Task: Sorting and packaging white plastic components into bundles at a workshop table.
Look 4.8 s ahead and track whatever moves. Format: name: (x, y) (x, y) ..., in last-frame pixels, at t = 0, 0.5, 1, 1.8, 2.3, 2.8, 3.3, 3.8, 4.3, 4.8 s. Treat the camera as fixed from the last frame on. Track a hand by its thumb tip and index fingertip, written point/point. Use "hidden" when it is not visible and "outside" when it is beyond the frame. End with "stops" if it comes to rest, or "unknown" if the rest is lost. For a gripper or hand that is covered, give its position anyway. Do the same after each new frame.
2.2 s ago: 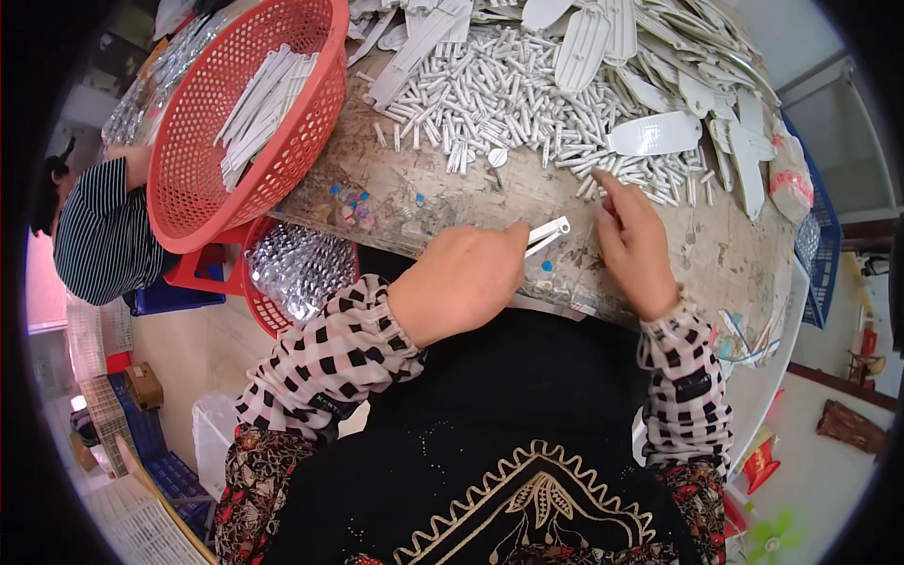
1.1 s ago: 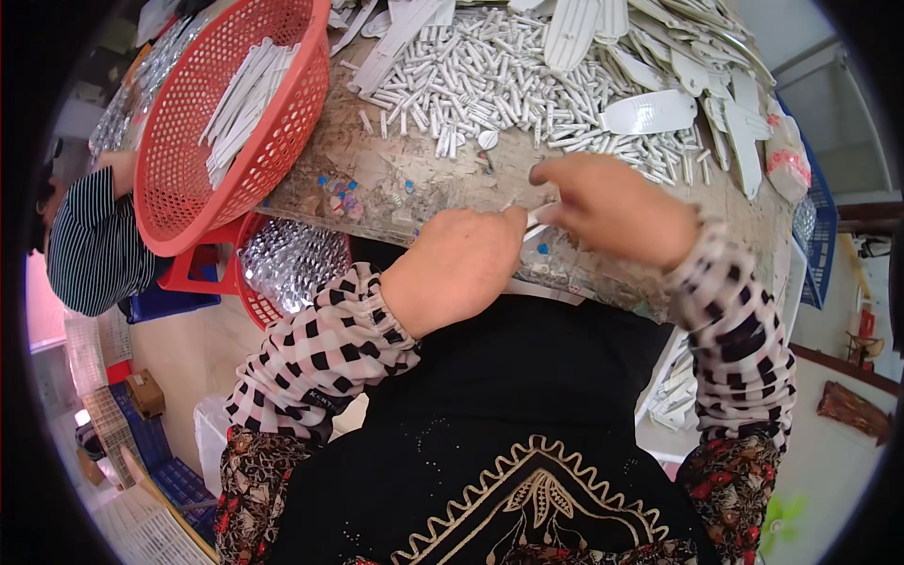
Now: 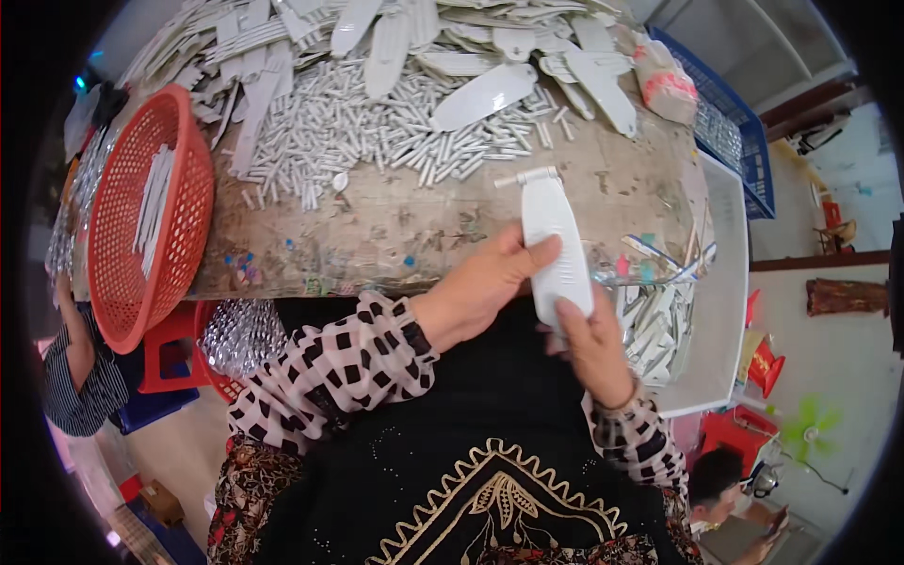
white hinged plastic clip: (555, 254) (777, 201) (677, 245) hidden hidden hidden hidden hidden hidden hidden
white oval plastic plate: (483, 96) (483, 96) (483, 96) (479, 110) (499, 136) (573, 157) (504, 222) (497, 223) (450, 238) (443, 253)
white ribbed plastic strip: (257, 120) (257, 120) (257, 120) (257, 120) (258, 93) (338, 116) (422, 212) (370, 233) (402, 260) (403, 270)
left hand: (555, 240)/(562, 234) (557, 300)/(560, 317) (565, 304)/(570, 325) (511, 294)/(523, 288) (265, 132)/(254, 114) (311, 159)/(294, 110) (384, 219)/(358, 131) (341, 188)/(387, 148) (387, 221)/(419, 173) (399, 223)/(423, 191)
right hand: (565, 298)/(561, 276) (763, 253)/(763, 246) (698, 274)/(709, 267) (533, 104)/(498, 81) (539, 155)/(511, 103) (557, 206)/(550, 164) (482, 265)/(474, 214) (463, 254)/(487, 186) (439, 292)/(443, 231) (436, 291)/(435, 220)

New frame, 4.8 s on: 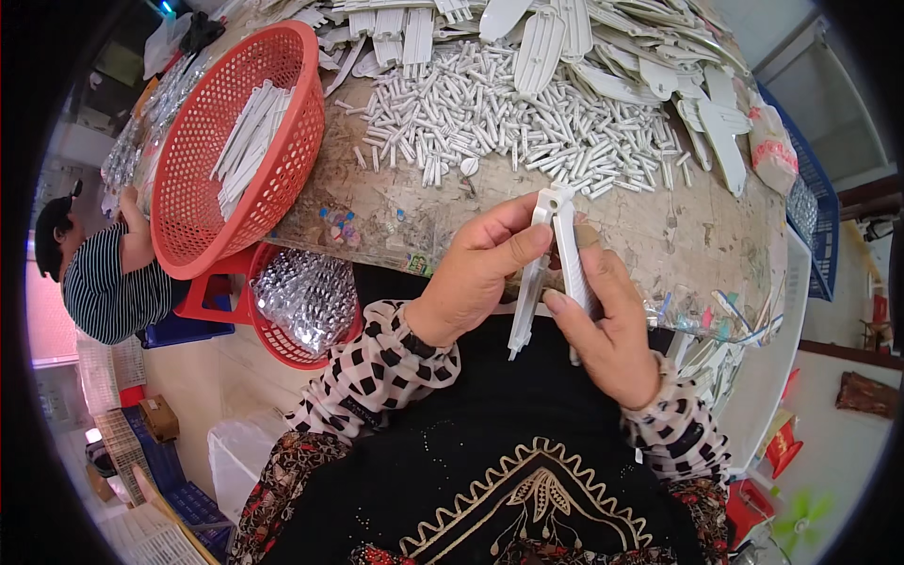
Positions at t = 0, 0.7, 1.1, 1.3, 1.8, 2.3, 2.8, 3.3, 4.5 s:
white oval plastic plate: (571, 268) (546, 321) (505, 271) (495, 245) (500, 242) (499, 241) (497, 240) (500, 245) (646, 269)
white ribbed plastic strip: (531, 275) (546, 298) (499, 255) (494, 231) (501, 230) (499, 228) (498, 227) hidden hidden
left hand: (542, 229)/(561, 202) (546, 337)/(549, 297) (501, 294)/(486, 279) (486, 266)/(466, 255) (486, 262)/(470, 250) (486, 260)/(472, 250) (485, 260)/(472, 245) (482, 263)/(472, 251) (661, 238)/(664, 240)
right hand: (554, 303)/(570, 234) (576, 315)/(580, 293) (577, 221)/(570, 210) (568, 198)/(564, 193) (567, 174)/(564, 163) (576, 183)/(568, 180) (545, 224)/(544, 216) (534, 235)/(531, 223) (631, 329)/(614, 313)

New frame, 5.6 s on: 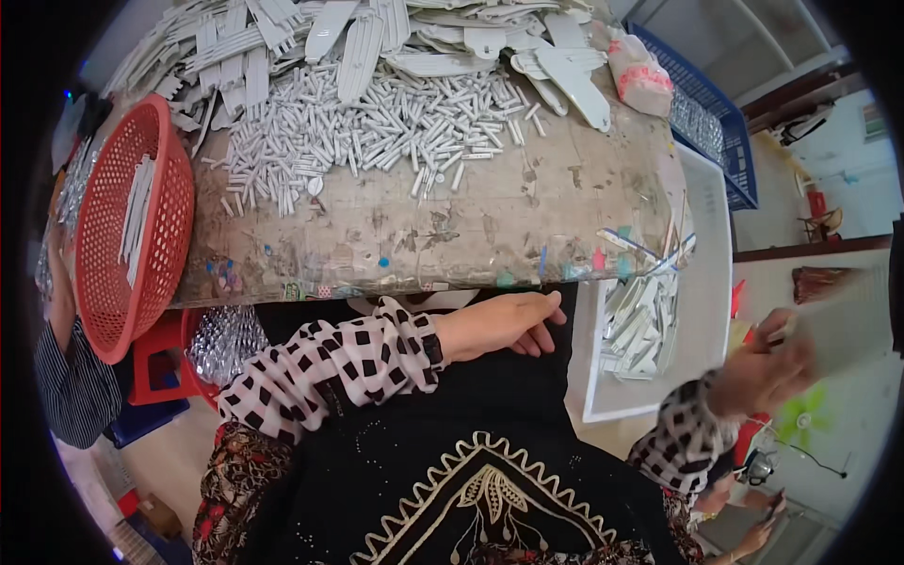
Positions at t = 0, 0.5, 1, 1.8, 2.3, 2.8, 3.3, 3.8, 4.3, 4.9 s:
white oval plastic plate: (847, 322) (664, 269) (583, 290) (582, 323) hidden hidden hidden hidden hidden hidden
white ribbed plastic strip: hidden (652, 276) (555, 290) (565, 335) hidden hidden hidden hidden hidden hidden
white oval plastic plate: hidden hidden hidden hidden hidden hidden (350, 193) (354, 242) (394, 226) (391, 231)
large bundle of white ribbed strips: (138, 215) (138, 215) (138, 215) (138, 215) (138, 215) (138, 215) (138, 215) (138, 215) (154, 199) (158, 215)
left hand: (561, 292)/(562, 321) (553, 291)/(560, 317) (550, 299)/(561, 256) (540, 319)/(580, 272) (531, 304)/(565, 272) (400, 279)/(413, 255) (318, 192)/(340, 189) (305, 271)/(309, 249) (157, 212)/(130, 189) (154, 203)/(139, 203)
right hand: (741, 304)/(748, 281) (685, 312)/(660, 311) (614, 346)/(584, 330) (588, 374)/(603, 350) (685, 288)/(702, 273) (455, 71)/(455, 57) (439, 212)/(454, 158) (395, 268)/(385, 203) (415, 257)/(423, 199) (416, 261)/(427, 203)

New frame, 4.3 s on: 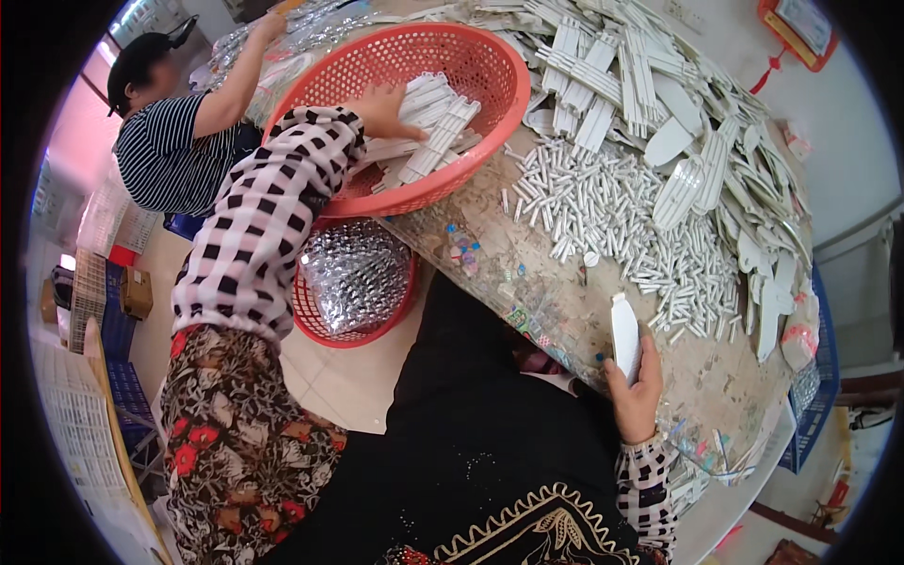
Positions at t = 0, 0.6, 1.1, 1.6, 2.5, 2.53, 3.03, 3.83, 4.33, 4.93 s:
white oval plastic plate: (624, 339) (620, 341) (642, 322) hidden hidden hidden hidden hidden (650, 304) (650, 304)
red perforated plastic basket: (403, 120) (395, 126) (409, 128) (415, 137) (432, 140) (431, 138) (438, 143) (404, 105) stops
large bundle of white ribbed strips: (417, 120) (399, 132) (410, 139) (413, 149) (421, 125) (419, 122) (381, 91) (652, 130) (545, 162) (536, 192)
left hand: (410, 132)/(396, 87) (407, 121)/(383, 102) (423, 134)/(419, 131) (423, 144)/(425, 142) (424, 125)/(438, 108) (422, 120)/(435, 101) (382, 76)/(389, 76) (671, 149)/(669, 126) (556, 170)/(560, 156) (545, 161)/(514, 126)
right hand: (607, 364)/(640, 328) (604, 365)/(637, 331) (643, 341)/(675, 310) (482, 171)/(507, 149) (491, 169)/(484, 177) (491, 168)/(487, 175) (514, 145)/(546, 107) (646, 191)/(642, 180) (563, 196)/(579, 177) (569, 213)/(591, 177)

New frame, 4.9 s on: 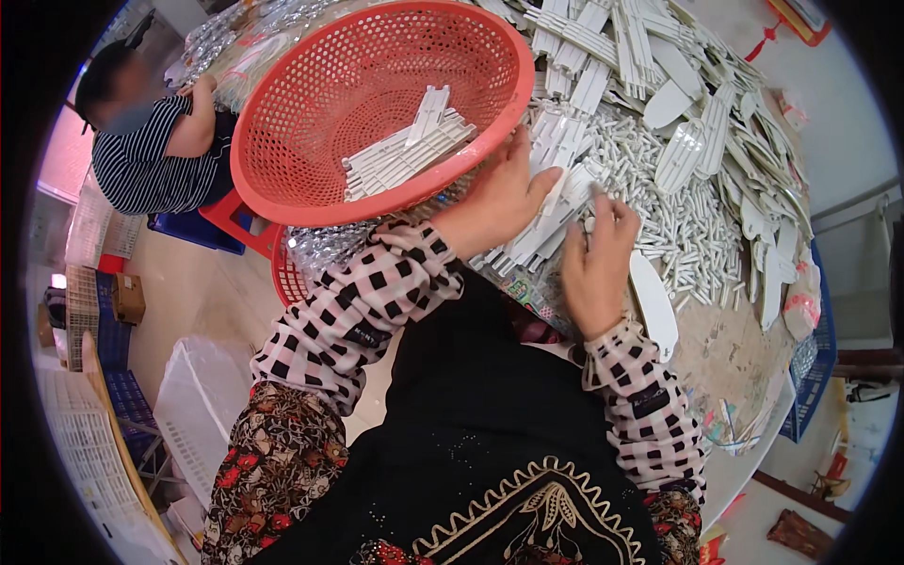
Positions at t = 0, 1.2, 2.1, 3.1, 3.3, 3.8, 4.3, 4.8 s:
white oval plastic plate: (654, 304) (654, 304) (654, 304) (654, 304) (654, 304) (654, 304) (642, 291) (626, 279)
red perforated plastic basket: (381, 113) (381, 113) (386, 118) (385, 107) (357, 114) (372, 94) stops
large bundle of white ribbed strips: (544, 205) (534, 155) stops
small bundle of white ribbed strips: (407, 150) (417, 159) (408, 167) (288, 59) (268, 67) (309, 72) (604, 196) (636, 222)
left hand: (552, 171)/(515, 126) (434, 166)/(415, 155) (422, 174)/(441, 166) (294, 35)/(315, 19) (266, 41)/(290, 21) (310, 56)/(348, 19) (615, 216)/(607, 168) (618, 232)/(605, 184)
right hand: (578, 228)/(601, 190) (531, 267)/(531, 230) (533, 272)/(532, 241) (463, 152)/(455, 140) (431, 155)/(422, 140) (400, 187)/(409, 165) (649, 322)/(668, 297) (624, 311)/(652, 280)

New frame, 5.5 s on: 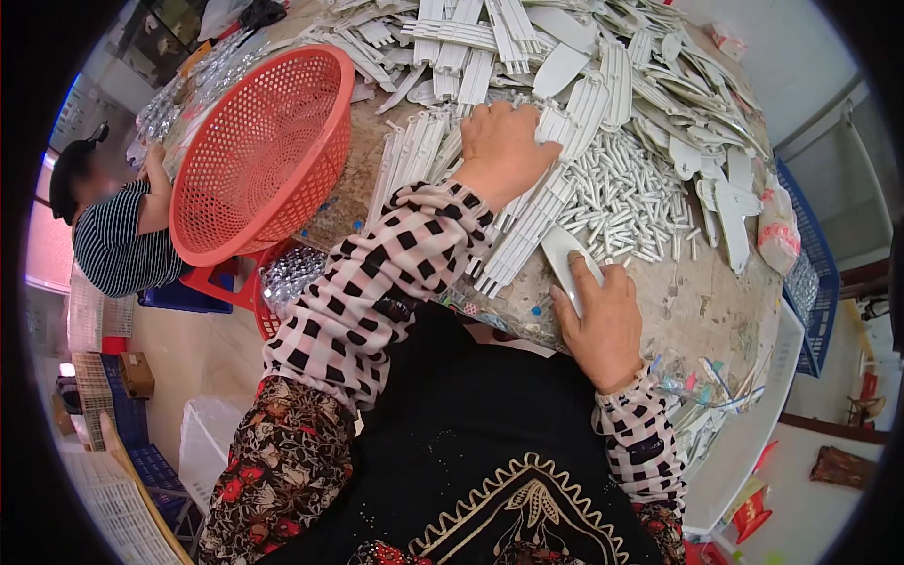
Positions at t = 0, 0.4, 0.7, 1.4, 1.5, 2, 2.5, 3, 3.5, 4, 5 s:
white oval plastic plate: (569, 266) (572, 270) (570, 275) (622, 305) (625, 308) (608, 318) (599, 316) (580, 368) (582, 314) (602, 299) (601, 303)
white ribbed plastic strip: hidden (539, 163) (538, 103) (574, 290) (582, 303) (571, 321) (573, 309) (579, 357) (581, 299) (602, 289) (601, 293)
left hand: (553, 144)/(531, 125) (553, 137)/(530, 136) (548, 77)/(544, 78) (583, 232)/(608, 224) (589, 250)/(613, 238) (596, 279)/(614, 252) (605, 307)/(618, 274) (573, 380)/(603, 324) (568, 333)/(556, 313) (578, 319)/(572, 299) (578, 317)/(575, 300)
right hand: (564, 294)/(580, 255) (567, 298)/(588, 263) (573, 306)/(592, 268) (596, 351)/(629, 295) (594, 354)/(631, 298) (589, 360)/(603, 320) (574, 359)/(609, 309) (596, 371)/(601, 352) (634, 289)/(629, 271) (630, 282)/(633, 265) (602, 215)/(605, 226)

